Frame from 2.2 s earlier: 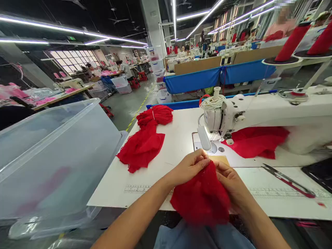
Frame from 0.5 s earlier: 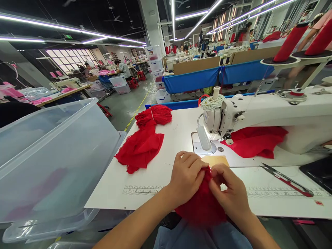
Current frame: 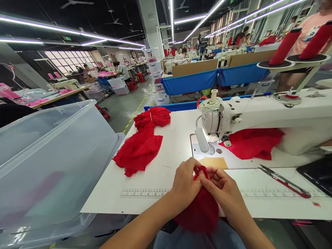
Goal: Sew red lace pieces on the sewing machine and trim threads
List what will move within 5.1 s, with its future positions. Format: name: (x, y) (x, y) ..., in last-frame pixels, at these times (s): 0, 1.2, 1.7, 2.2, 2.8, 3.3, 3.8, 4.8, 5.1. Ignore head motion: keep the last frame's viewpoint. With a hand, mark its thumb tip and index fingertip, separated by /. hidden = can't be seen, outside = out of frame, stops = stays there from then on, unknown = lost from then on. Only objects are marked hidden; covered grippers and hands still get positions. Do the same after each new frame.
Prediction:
red lace fabric piece: (200, 206) (200, 205) (201, 207) (201, 205) (198, 208) (200, 204) (199, 204) (214, 182) (214, 180)
left hand: (199, 172)/(201, 172) (207, 171)/(202, 170) (213, 185)/(204, 182) (206, 177)/(206, 177) (201, 179)/(200, 177) (200, 177)/(207, 173) (206, 173)/(199, 177) (206, 152)/(204, 154) (204, 150)/(203, 152)
right hand: (202, 177)/(202, 174) (209, 175)/(208, 170) (210, 179)/(211, 173) (210, 183)/(209, 172) (205, 179)/(207, 179) (210, 180)/(209, 179) (204, 182)/(203, 183) (216, 153)/(209, 155) (216, 152)/(209, 153)

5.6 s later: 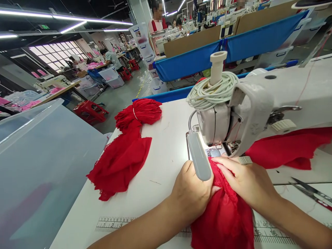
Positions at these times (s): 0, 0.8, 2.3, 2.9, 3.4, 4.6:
left hand: (219, 186)/(209, 178) (216, 181)/(210, 168) (216, 179)/(212, 163) (215, 179)/(211, 163) (214, 180)/(211, 166) (216, 179)/(211, 162)
right hand: (222, 161)/(213, 163) (221, 157)/(215, 158) (221, 156)/(214, 155) (221, 155)/(218, 161) (220, 155)/(216, 158) (219, 155)/(215, 156)

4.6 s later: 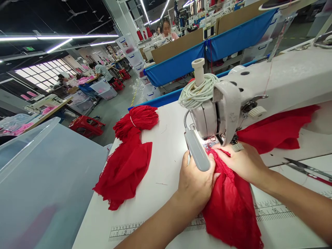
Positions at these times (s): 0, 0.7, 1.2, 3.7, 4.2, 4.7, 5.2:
red lace fabric piece: (230, 202) (230, 200) (230, 198) (227, 205) (227, 209) (224, 210) (224, 199)
left hand: (217, 171)/(210, 156) (216, 171)/(211, 158) (216, 172)/(210, 158) (208, 173)/(207, 172) (208, 174)/(208, 170) (199, 165)/(203, 172) unknown

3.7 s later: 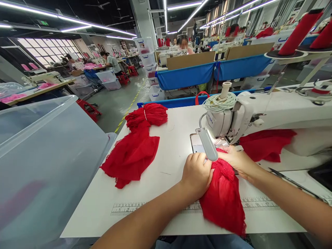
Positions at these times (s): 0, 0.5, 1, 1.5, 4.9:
left hand: (210, 167)/(209, 167) (209, 168)/(209, 165) (203, 160)/(206, 166) unknown

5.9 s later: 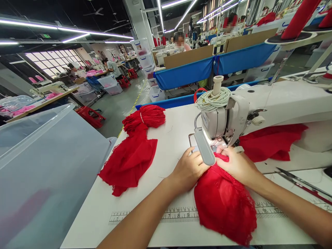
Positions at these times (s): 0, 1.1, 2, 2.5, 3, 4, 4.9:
red lace fabric piece: (224, 199) (223, 191) (225, 199) (225, 197) (224, 197) (225, 197) (224, 192)
right hand: (216, 158)/(216, 155) (227, 157)/(217, 159) (223, 157)/(215, 156) (224, 156)/(215, 156) (224, 155)/(215, 154) (225, 156)/(216, 152) (228, 157)/(216, 158)

